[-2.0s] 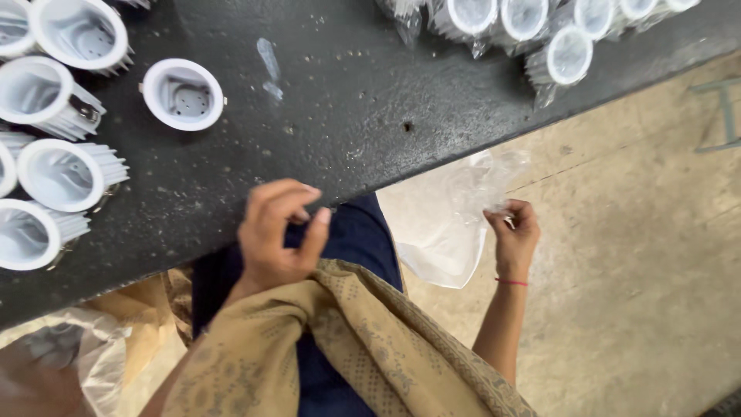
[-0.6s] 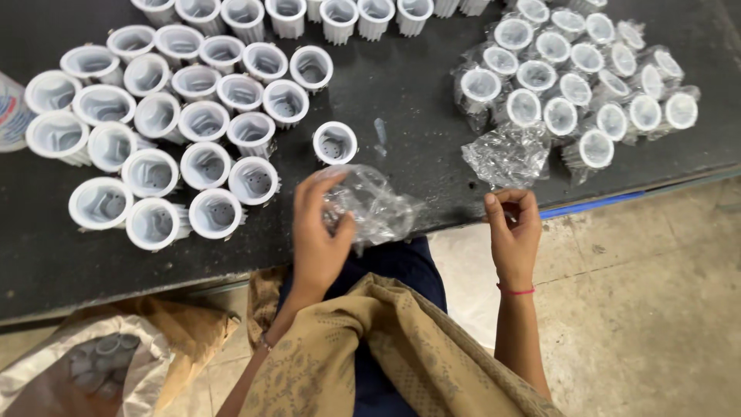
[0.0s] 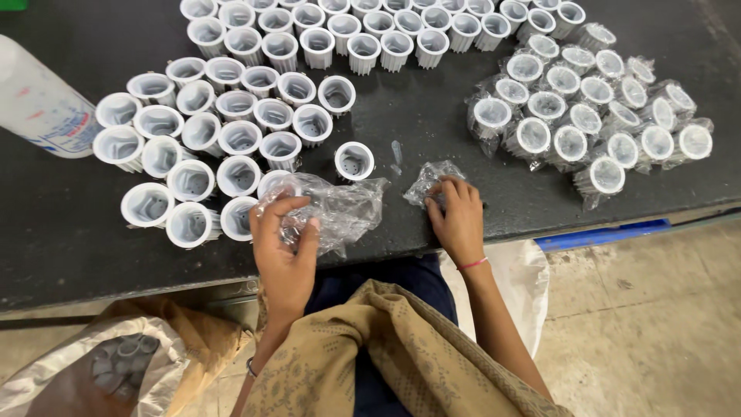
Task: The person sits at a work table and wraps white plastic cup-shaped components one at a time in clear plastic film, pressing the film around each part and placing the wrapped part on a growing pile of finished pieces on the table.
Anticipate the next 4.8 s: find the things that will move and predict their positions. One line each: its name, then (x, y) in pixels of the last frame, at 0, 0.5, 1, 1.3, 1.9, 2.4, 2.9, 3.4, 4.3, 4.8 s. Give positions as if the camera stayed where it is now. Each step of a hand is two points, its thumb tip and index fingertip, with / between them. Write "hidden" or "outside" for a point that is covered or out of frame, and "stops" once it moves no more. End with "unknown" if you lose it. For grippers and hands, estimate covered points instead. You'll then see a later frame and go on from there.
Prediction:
clear plastic bag: (330, 211) (339, 216) (353, 213) (339, 168) (346, 145) (356, 140) (356, 139) (358, 146) (375, 153) (394, 143)
clear plastic bag: (433, 183) (435, 183) (439, 177) (431, 171) (418, 160) (524, 85) hidden hidden hidden (464, 176)
left hand: (317, 221)/(307, 204) (326, 230)/(302, 216) (318, 218)/(325, 206) (335, 199)/(302, 165) (341, 170)/(318, 123) (347, 163)/(330, 116) (349, 161)/(334, 117) (345, 166)/(335, 126) (363, 171)/(354, 129) (374, 153)/(376, 113)
right hand: (429, 203)/(435, 191) (428, 203)/(432, 195) (438, 202)/(438, 185) (429, 191)/(431, 185) (428, 166)/(423, 159) (542, 81)/(537, 69) (493, 103)/(502, 77) (498, 107)/(503, 101) (501, 100)/(493, 81) (462, 105)/(467, 84)

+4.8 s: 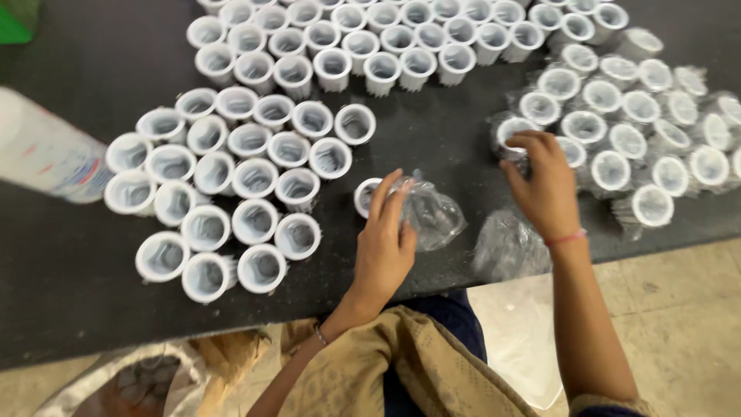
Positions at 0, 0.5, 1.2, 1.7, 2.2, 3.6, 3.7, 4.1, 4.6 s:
white ribbed plastic cup: (369, 198) (369, 198) (369, 198) (369, 198) (369, 198) (377, 198) (391, 194) (445, 218) (402, 217)
clear plastic bag: (428, 214) (432, 282) (475, 345) (476, 326) (461, 224) (342, 187) (343, 191) (389, 205) (424, 223)
left hand: (405, 224)/(408, 182) (441, 250)/(438, 234) (491, 299)/(496, 287) (507, 285)/(508, 264) (514, 230)/(534, 216) (285, 184)/(289, 183) (280, 186)/(285, 186) (348, 188)/(352, 185) (404, 234)/(400, 200)
right hand: (504, 164)/(512, 142) (522, 163)/(527, 161) (566, 182)/(568, 176) (534, 324)/(533, 316) (494, 266)/(481, 242) (387, 228)/(382, 212) (405, 205)/(398, 191) (471, 211)/(461, 203) (437, 235)/(427, 219)

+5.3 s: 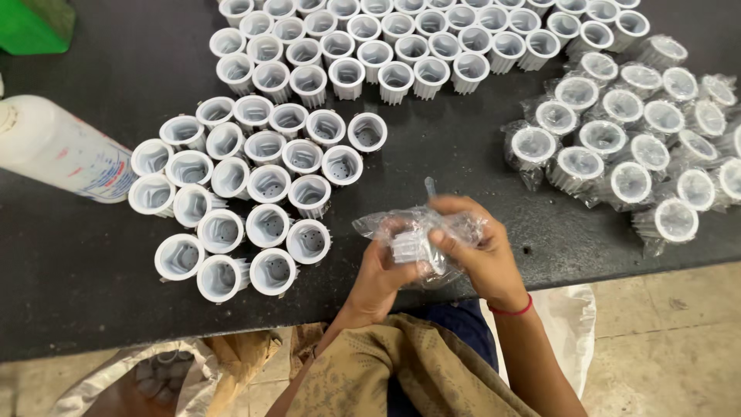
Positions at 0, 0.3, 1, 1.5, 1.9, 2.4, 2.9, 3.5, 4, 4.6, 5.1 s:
white ribbed plastic cup: (412, 243) (419, 245) (419, 228) (444, 222) (542, 185) (557, 185) stops
clear plastic bag: (419, 241) (408, 236) (391, 220) (425, 220) (525, 183) (546, 184) stops
clear plastic bag: hidden hidden hidden hidden hidden hidden hidden hidden hidden (554, 287) (405, 189)
left hand: (422, 266)/(414, 223) (414, 255)/(410, 216) (413, 226)/(429, 208) (454, 232)/(449, 201) (462, 226)/(454, 195) (480, 237)/(468, 199) (566, 290)/(558, 247) (573, 294)/(569, 262) (576, 294)/(569, 265) (524, 304)/(526, 294) (401, 227)/(419, 191)
right hand: (434, 238)/(435, 207) (450, 237)/(445, 224) (431, 260)/(437, 239) (466, 244)/(469, 224) (554, 208)/(552, 186) (626, 246)/(622, 235) (523, 326)/(528, 329) (528, 340)/(527, 334) (565, 316)/(566, 313) (589, 297)/(612, 297) (498, 232)/(494, 218)

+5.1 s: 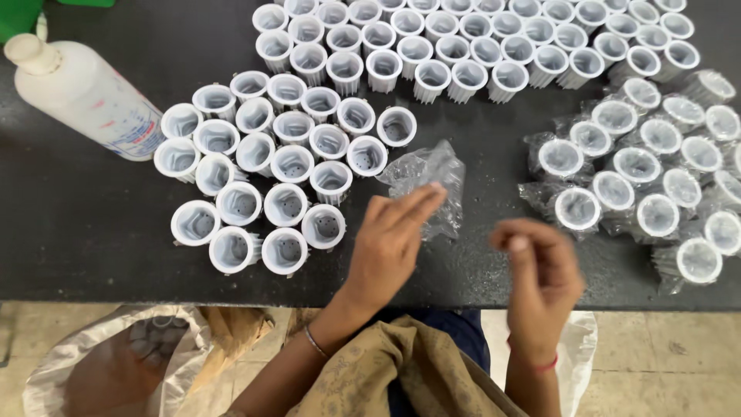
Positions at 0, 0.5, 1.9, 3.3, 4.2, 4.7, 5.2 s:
white ribbed plastic cup: (396, 126) (396, 126) (396, 126) (465, 246) (442, 239) (430, 234) (432, 242)
clear plastic bag: (428, 185) (460, 224) (397, 207) (422, 219) (461, 259) (469, 249) (462, 237)
left hand: (417, 222)/(443, 189) (453, 305)/(495, 288) (426, 246)/(432, 227) (461, 262)/(488, 241) (427, 225)/(423, 215) (430, 227)/(434, 210) (427, 232)/(433, 213)
right hand: (514, 242)/(512, 227) (433, 227)/(485, 175) (454, 266)/(442, 241) (487, 257)/(475, 249) (450, 260)/(450, 253) (463, 286)/(455, 259) (442, 280)/(514, 197)

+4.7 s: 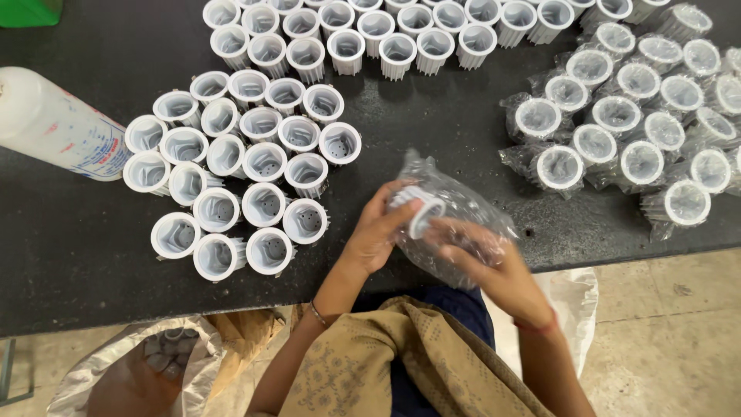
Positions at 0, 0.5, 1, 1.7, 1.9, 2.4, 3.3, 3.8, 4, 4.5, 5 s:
white ribbed plastic cup: (417, 211) (421, 219) (425, 221) (417, 221) (411, 212) (409, 203) (740, 190) outside outside outside outside
clear plastic bag: (454, 220) (445, 209) (434, 213) (416, 211) (407, 209) (394, 203) (725, 193) outside (738, 179) (739, 159) outside
film-wrapped white cup: (684, 203) (684, 203) (684, 203) (684, 203) (684, 203) (684, 203) (684, 203) (683, 188) (681, 176) (680, 157) (683, 154)
left hand: (413, 204)/(415, 186) (410, 209)/(415, 190) (410, 210)/(419, 193) (410, 218)/(410, 192) (406, 216)/(404, 194) (391, 217)/(387, 192) (444, 223)/(438, 196) (429, 220)/(431, 199) (434, 218)/(437, 203) (438, 215)/(442, 209) (439, 218)/(443, 212)
right hand: (450, 257)/(440, 232) (429, 255)/(492, 161) (465, 204)/(461, 209) (441, 217)/(444, 205) (435, 219)/(432, 200) (411, 234)/(419, 204) (740, 218)/(740, 194) (633, 203)/outside (632, 180)/outside (643, 164)/(721, 138) (646, 173)/(729, 143)

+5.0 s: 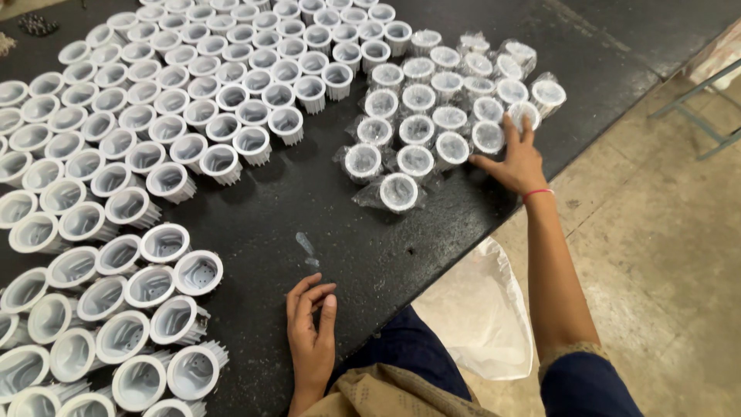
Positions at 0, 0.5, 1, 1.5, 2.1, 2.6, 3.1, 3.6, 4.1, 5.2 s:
clear plastic bag: hidden hidden hidden hidden (464, 270) (317, 294) (334, 307) (323, 299) (331, 283) (317, 288)
left hand: (330, 297)/(333, 287) (358, 291)/(349, 278) (419, 293)/(397, 249) (421, 284)/(402, 245) (437, 314)/(410, 268) (263, 301)/(269, 300) (259, 298)/(274, 268) (307, 299)/(318, 289) (346, 310)/(342, 292) (290, 292)/(275, 270)
right hand: (474, 161)/(509, 115) (484, 282)/(474, 283) (450, 289)/(455, 273) (451, 265)/(455, 253) (498, 282)/(496, 273) (348, 256)/(347, 267) (337, 273)/(320, 276) (333, 302)/(318, 282) (283, 331)/(281, 274) (346, 330)/(333, 285)

